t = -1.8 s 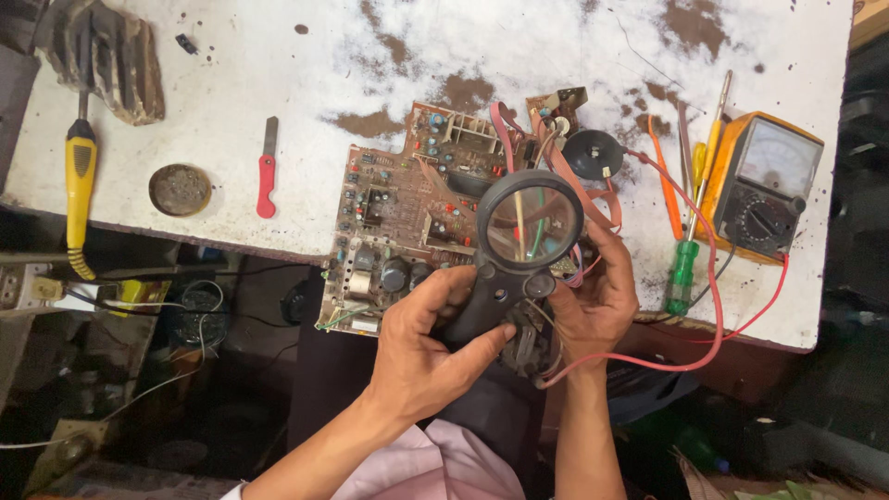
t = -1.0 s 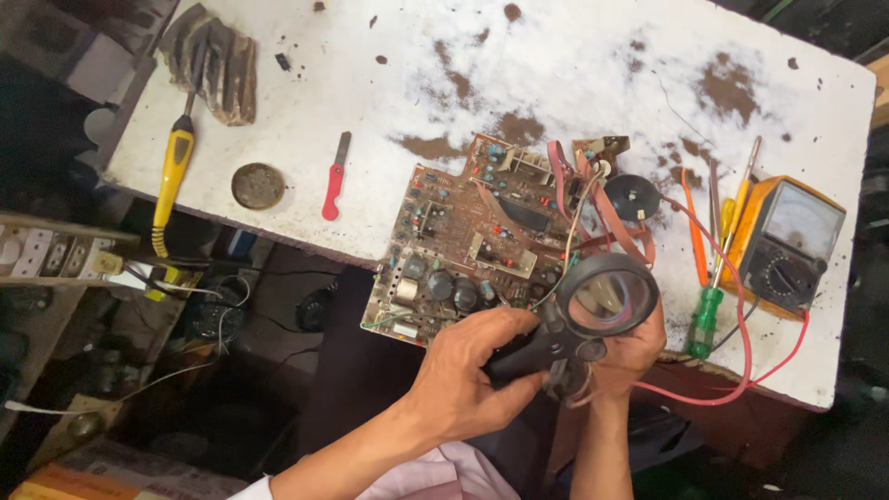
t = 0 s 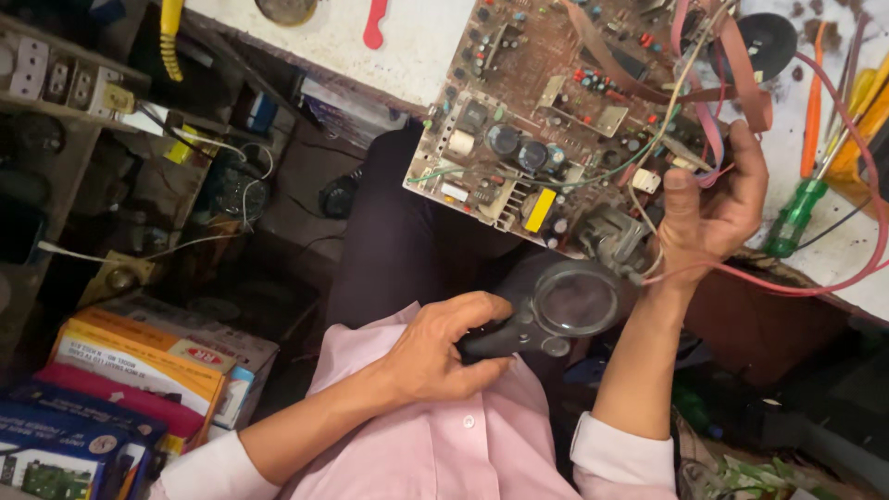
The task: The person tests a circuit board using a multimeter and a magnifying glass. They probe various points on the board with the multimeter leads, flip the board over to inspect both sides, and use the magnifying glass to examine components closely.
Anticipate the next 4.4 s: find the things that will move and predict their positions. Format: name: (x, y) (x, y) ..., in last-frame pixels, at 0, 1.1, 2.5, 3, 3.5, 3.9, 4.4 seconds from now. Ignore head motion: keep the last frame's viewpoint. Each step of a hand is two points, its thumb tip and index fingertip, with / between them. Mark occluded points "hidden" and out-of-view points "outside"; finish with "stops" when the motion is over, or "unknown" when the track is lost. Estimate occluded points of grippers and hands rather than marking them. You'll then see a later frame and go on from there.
black magnifying glass: (542, 318) (493, 247) (495, 250) (485, 243) (500, 259) stops
large circuit board with attached wires: (569, 118) (578, 113) (537, 91) (533, 91) (550, 94) (562, 92) (559, 90)
left hand: (501, 363)/(508, 319) (485, 311)/(465, 259) (483, 317)/(468, 254) (474, 310)/(462, 244) (487, 322)/(477, 258) stops
right hand: (674, 175)/(740, 128) (683, 169)/(747, 123) (500, 247)/(514, 172) (479, 234)/(494, 165) (499, 240)/(507, 194) (512, 241)/(551, 179) (510, 240)/(508, 190)

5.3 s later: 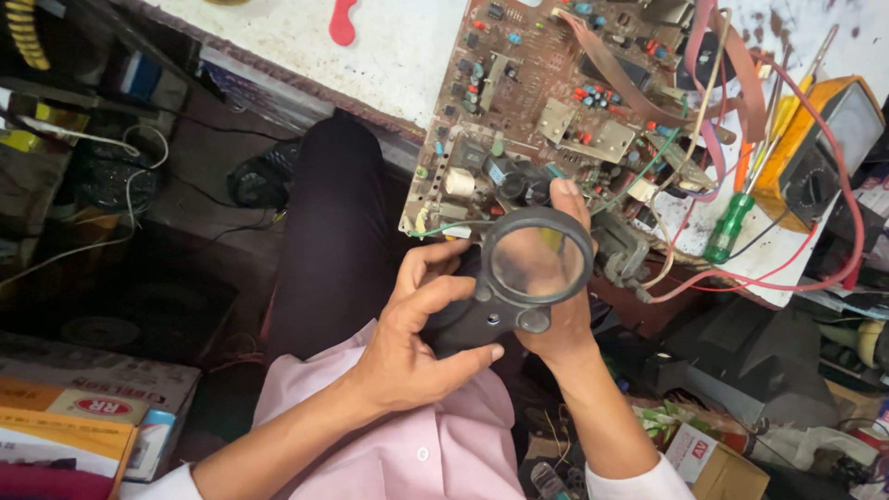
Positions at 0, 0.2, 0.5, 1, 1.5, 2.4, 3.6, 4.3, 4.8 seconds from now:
right hand: (491, 269)/(503, 225) (492, 269)/(529, 206) (501, 260)/(513, 221) (501, 262)/(509, 222) (498, 271)/(508, 232) (506, 266)/(529, 220) (507, 264)/(515, 220) (513, 265)/(516, 217) (518, 266)/(538, 208)

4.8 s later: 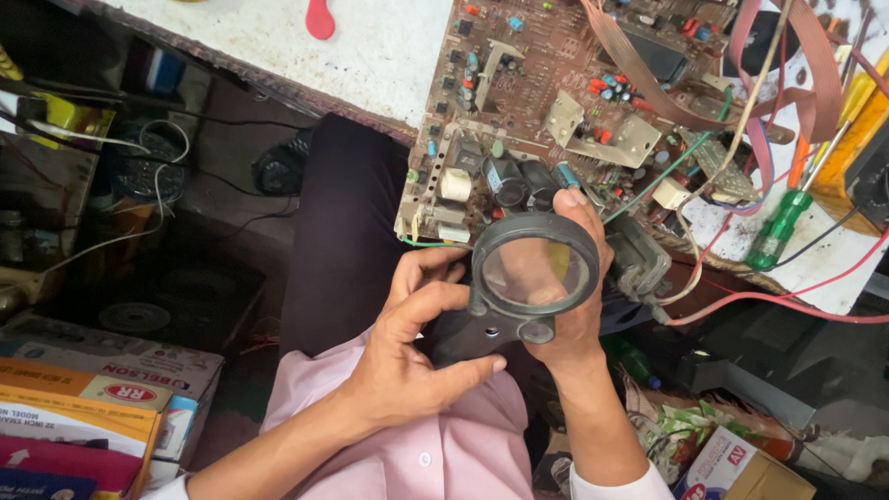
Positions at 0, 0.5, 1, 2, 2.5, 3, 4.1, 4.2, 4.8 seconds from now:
black magnifying glass: (508, 306) (509, 306) (513, 307) (511, 305) (507, 304) (460, 303) (309, 203) (292, 184) outside
large circuit board with attached wires: (569, 114) (571, 114) (570, 112) (569, 112) (567, 114) (554, 125) (560, 135) stops
left hand: (496, 369)/(481, 305) (498, 368)/(483, 306) (499, 370)/(486, 307) (498, 371)/(482, 306) (491, 367)/(477, 304) (468, 363)/(459, 296) (345, 266)/(308, 234) (334, 249)/(293, 214) outside
right hand: (524, 279)/(549, 216) (505, 272)/(515, 228) (500, 282)/(519, 240) (500, 285)/(514, 243) (512, 264)/(537, 219) (505, 274)/(513, 258) (576, 289)/(578, 285) (581, 287)/(588, 281) (659, 311)/(659, 316)

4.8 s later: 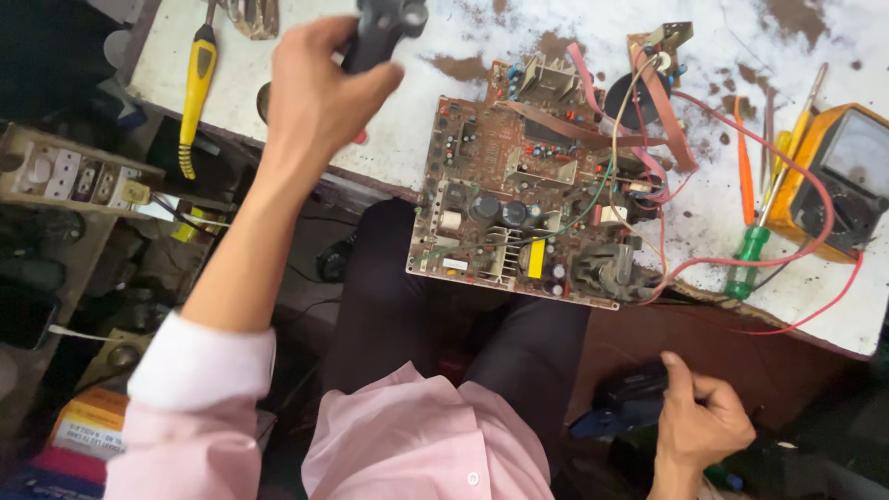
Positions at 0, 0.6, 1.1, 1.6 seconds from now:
black magnifying glass: (386, 17) outside stops
left hand: (386, 73)/(365, 58) (421, 25)/outside (459, 229)/(438, 164) (492, 297)/(501, 214)
right hand: (679, 358)/(682, 364) (769, 393)/(761, 386) (749, 352)/(745, 350) (568, 325)/(658, 274)

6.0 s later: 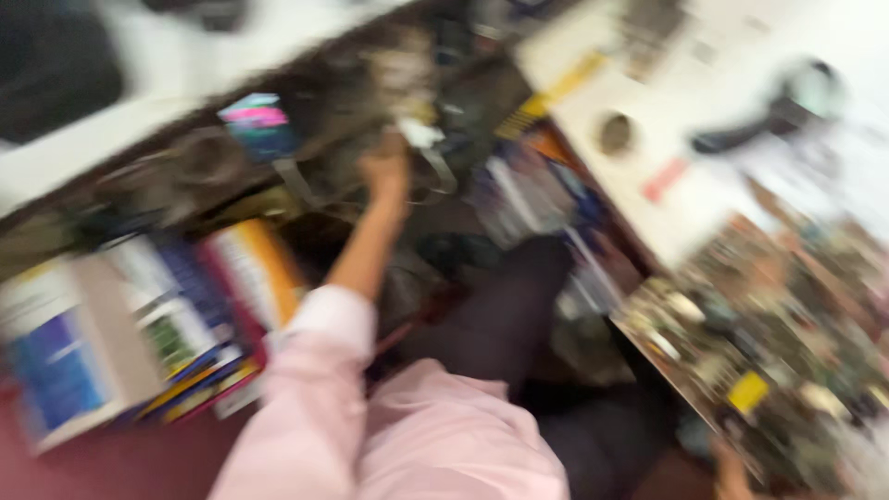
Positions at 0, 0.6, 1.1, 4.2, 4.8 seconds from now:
large circuit board with attached wires: (778, 340) (731, 327) (761, 347) (738, 336) (739, 333)
left hand: (394, 115)/(392, 144) (566, 341)/(563, 298) (518, 313)/(522, 297) outside outside
right hand: (721, 430)/(820, 442) (689, 447)/(798, 461) (702, 438)/(809, 456) (696, 449)/(804, 467) (692, 445)/(792, 459)

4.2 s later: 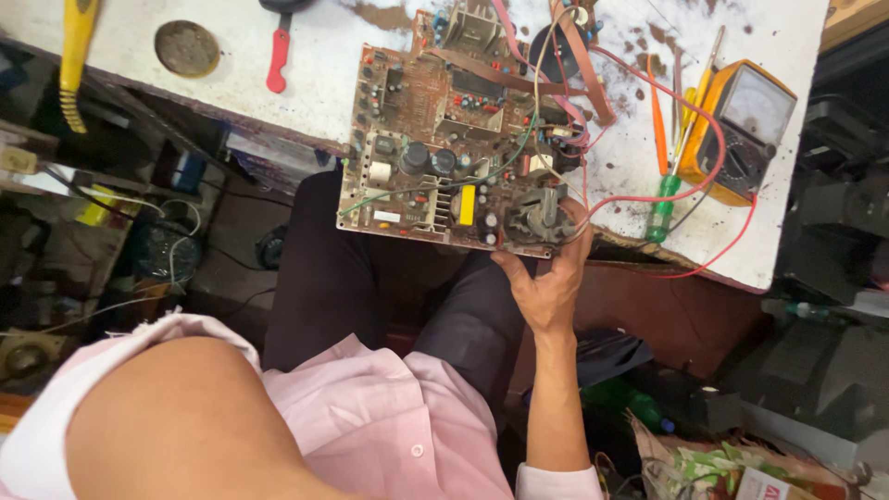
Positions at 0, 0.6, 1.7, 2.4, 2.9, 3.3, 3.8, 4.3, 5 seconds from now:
large circuit board with attached wires: (457, 139) (457, 136) (453, 134) (453, 132) (461, 128) (558, 96) (517, 44) (482, 105) (481, 106)
left hand: (409, 460)/(411, 499) (391, 343)/(396, 329) (414, 224)/(438, 199) (419, 222)/(441, 200) (444, 219)/(468, 168) (517, 175)/(534, 66) outside/(462, 22) (400, 81)/(411, 111) (389, 98)/(382, 93)
right hand: (491, 253)/(564, 204) (488, 252)/(554, 205) (479, 257)/(547, 216) (476, 256)/(540, 215) (489, 246)/(555, 201) (608, 216)/(694, 152) (586, 205)/(614, 169) (560, 212)/(561, 198) (554, 238)/(556, 230)

